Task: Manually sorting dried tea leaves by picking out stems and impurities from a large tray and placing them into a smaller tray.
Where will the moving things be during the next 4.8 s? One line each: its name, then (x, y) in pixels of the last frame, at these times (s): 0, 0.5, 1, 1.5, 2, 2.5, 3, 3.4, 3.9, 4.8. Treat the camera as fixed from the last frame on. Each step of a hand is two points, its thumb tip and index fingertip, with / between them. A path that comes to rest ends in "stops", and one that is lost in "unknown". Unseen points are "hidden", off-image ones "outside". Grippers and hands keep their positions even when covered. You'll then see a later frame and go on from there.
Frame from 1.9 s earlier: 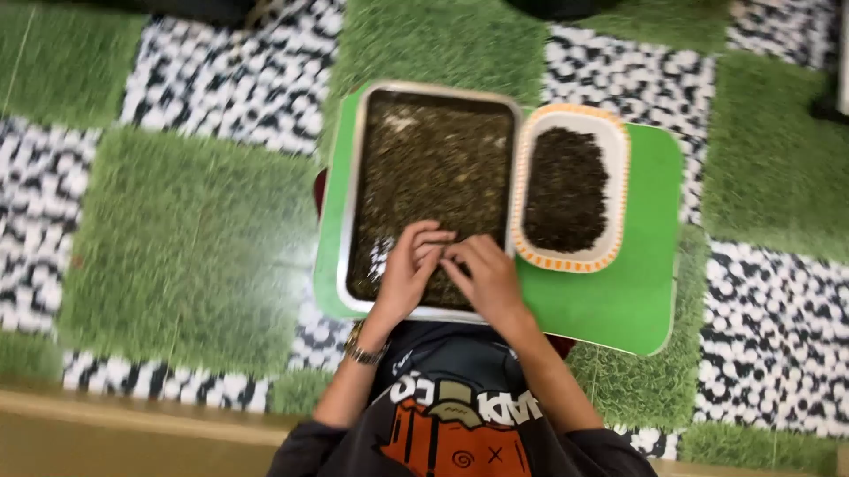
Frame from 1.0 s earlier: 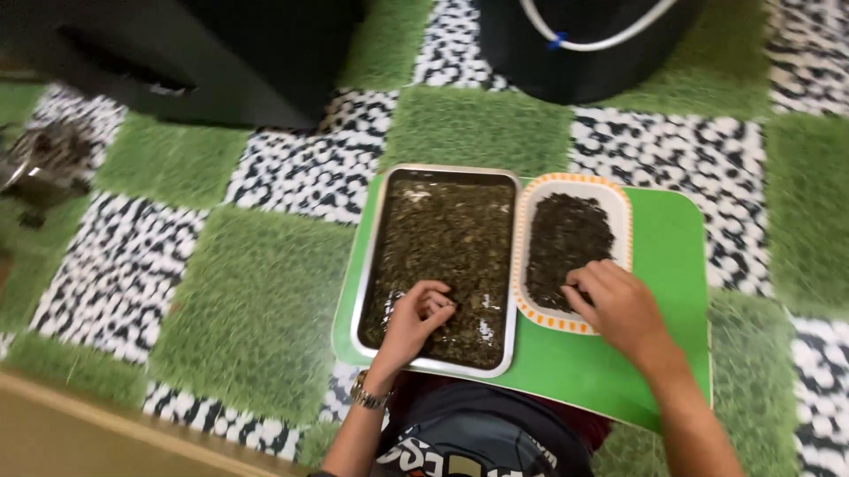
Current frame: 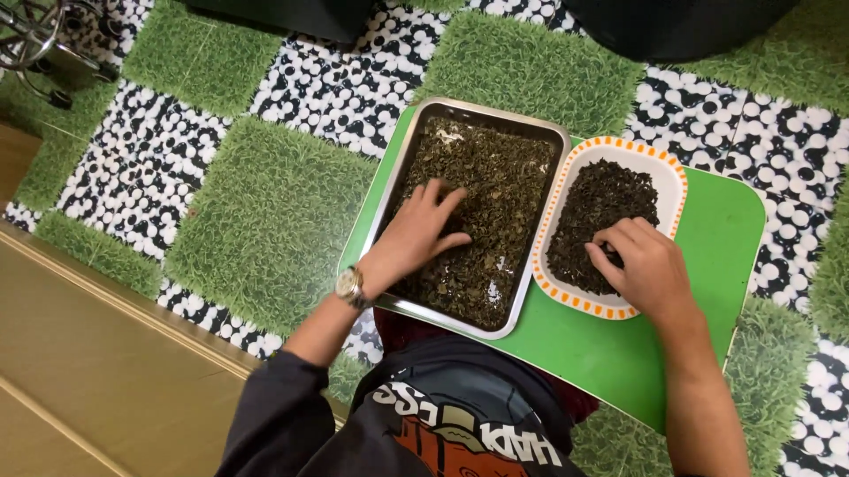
left hand: (468, 239)/(461, 197) (483, 232)/(496, 191) (484, 205)/(496, 185) (480, 176)/(485, 166) (476, 175)/(485, 171) (469, 159)/(492, 171) (470, 174)/(486, 161) (483, 196)/(492, 177) (492, 210)/(494, 192) (472, 212)/(496, 198)

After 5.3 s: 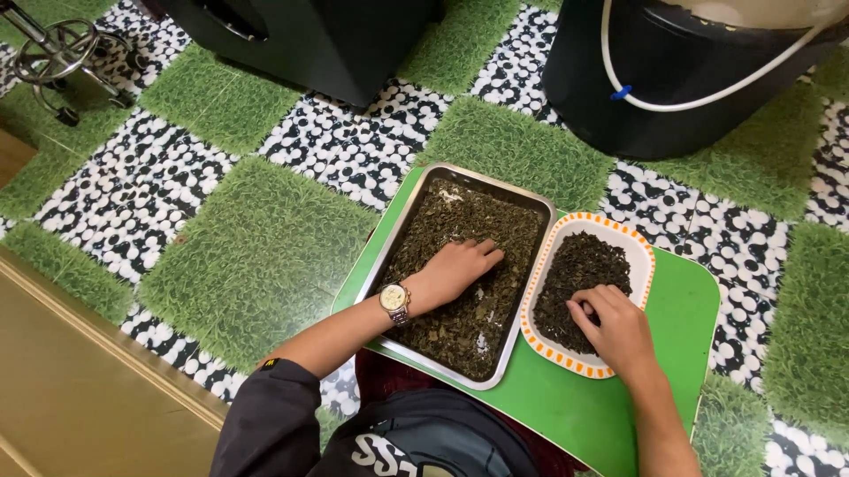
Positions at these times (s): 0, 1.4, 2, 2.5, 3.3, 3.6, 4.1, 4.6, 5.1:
left hand: (469, 265)/(493, 255) (468, 267)/(480, 258) (460, 302)/(462, 259) (442, 291)/(468, 273) (447, 312)/(452, 304) (455, 327)/(447, 295) (457, 318)/(453, 293) (454, 317)/(451, 300) (452, 311)/(451, 305)
right hand: (571, 304)/(573, 304) (572, 305)/(575, 303) (573, 305)/(575, 301) (574, 307)/(577, 301) (478, 314)/(490, 273) (474, 312)/(478, 279) (467, 312)/(468, 280) (465, 312)/(465, 291) (461, 320)/(464, 290)

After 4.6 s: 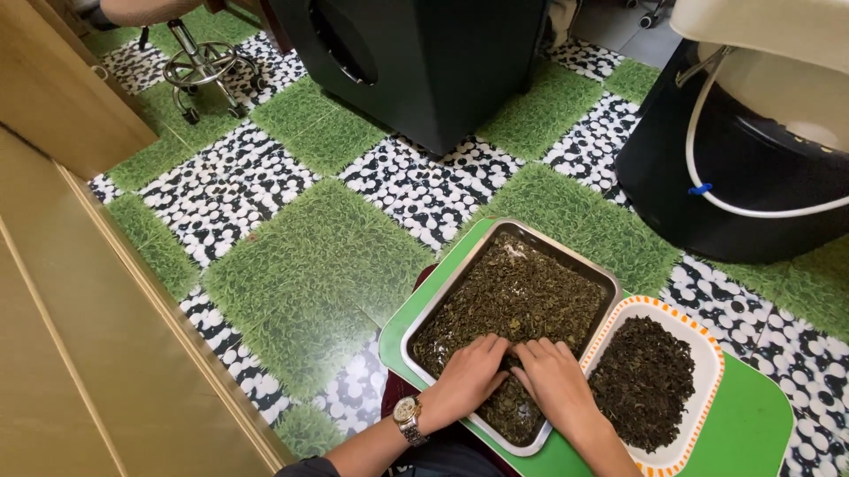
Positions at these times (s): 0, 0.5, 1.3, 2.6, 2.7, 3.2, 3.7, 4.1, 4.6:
left hand: (504, 374)/(505, 356) (504, 368)/(505, 361) (508, 367)/(509, 365) (500, 357)/(504, 347) (498, 359)/(504, 348) (493, 374)/(494, 363) (476, 365)/(492, 358) (480, 364)/(491, 357) (485, 360)/(483, 350)
right hand: (513, 372)/(516, 351) (508, 379)/(516, 349) (520, 364)/(528, 334) (509, 367)/(511, 349) (513, 366)/(515, 348) (521, 369)/(522, 364) (532, 304)/(537, 296) (528, 295)/(529, 286) (539, 290)/(528, 279)

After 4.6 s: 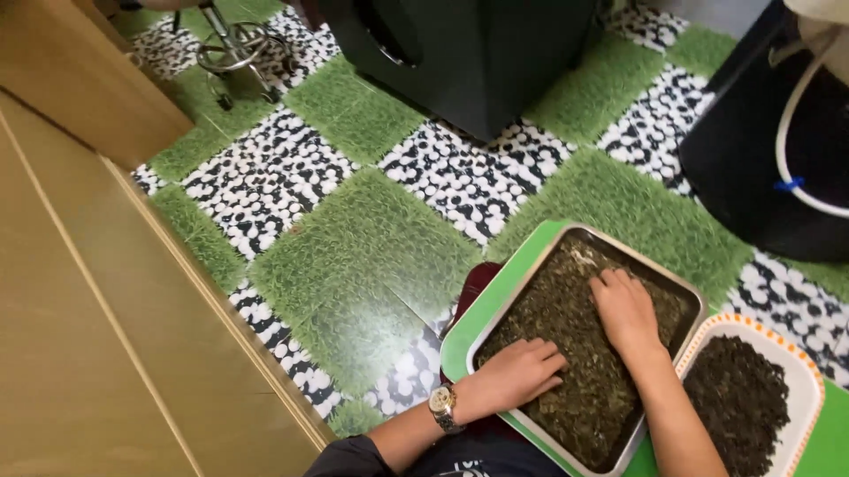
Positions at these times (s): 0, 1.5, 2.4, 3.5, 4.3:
left hand: (560, 382)/(557, 370) (579, 296)/(586, 285) (597, 326)/(600, 322) (591, 383)/(589, 377) (583, 385)/(574, 385)
right hand: (610, 300)/(597, 287) (625, 358)/(625, 345) (638, 373)/(642, 367) (593, 381)/(594, 381) (583, 385)/(584, 379)

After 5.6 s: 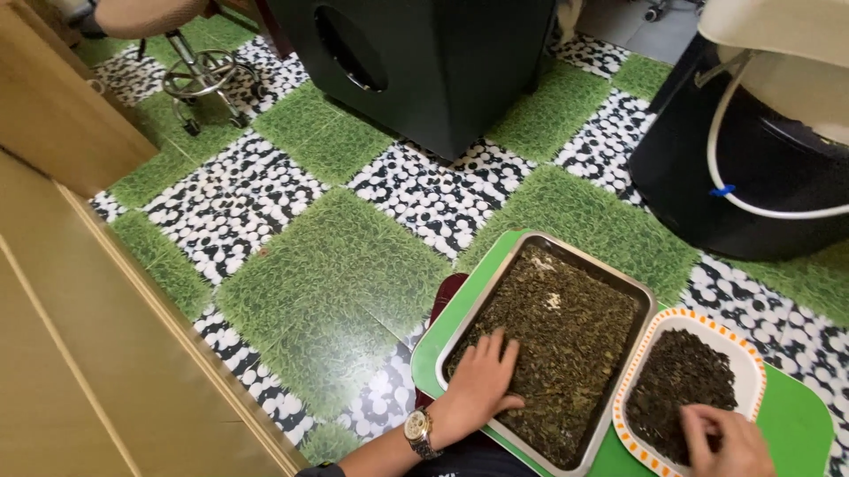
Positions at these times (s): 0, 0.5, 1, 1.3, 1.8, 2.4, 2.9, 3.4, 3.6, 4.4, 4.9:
left hand: (523, 408)/(514, 341) (522, 381)/(529, 342) (526, 373)/(539, 342) (528, 371)/(540, 348) (527, 368)/(529, 360) (530, 369)/(526, 360) (535, 377)/(527, 363) (538, 386)/(522, 372) (532, 379)/(520, 373) (535, 351)/(546, 336) (541, 325)/(553, 313)
right hand: (686, 409)/(690, 409) (536, 393)/(558, 358) (538, 370)/(540, 356) (541, 368)/(539, 361) (537, 370)/(540, 361) (537, 373)/(542, 360) (539, 376)/(545, 364) (540, 379)/(548, 374) (541, 383)/(543, 373) (567, 388)/(569, 376) (590, 398)/(595, 388)

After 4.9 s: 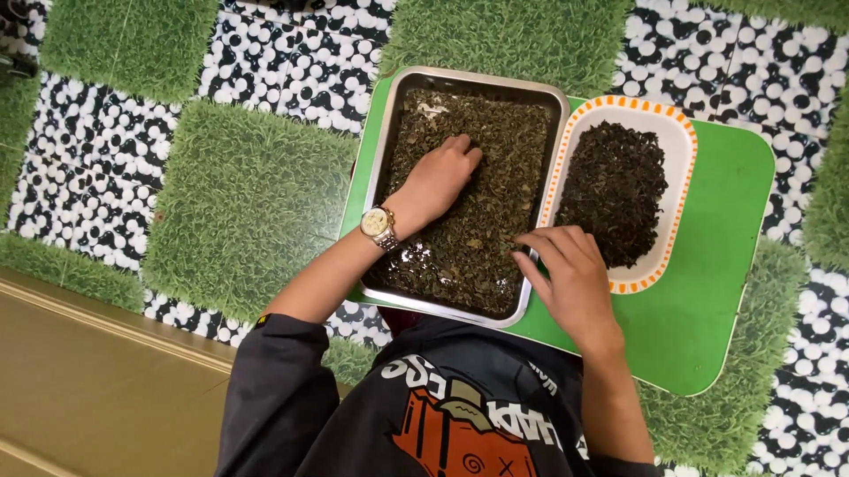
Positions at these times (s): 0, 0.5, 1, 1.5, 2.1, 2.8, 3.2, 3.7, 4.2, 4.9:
small dark tea stem: hidden (474, 178) (465, 216) (469, 223) hidden hidden hidden hidden hidden hidden
left hand: (462, 179)/(471, 159) (471, 184)/(467, 181) (460, 221)/(466, 218) (458, 230)/(465, 218) (441, 245)/(436, 240) (429, 247)/(426, 238) (422, 205)/(427, 188) (452, 129)/(455, 114) (436, 135)/(438, 127) (441, 142)/(457, 117)
right hand: (517, 253)/(519, 240) (534, 246)/(535, 235) (468, 222)/(466, 211) (474, 224)/(471, 219) (484, 184)/(483, 174) (473, 172)/(474, 165) (515, 218)/(514, 211) (633, 235)/(638, 228) (613, 239)/(616, 238) (603, 241)/(605, 235)

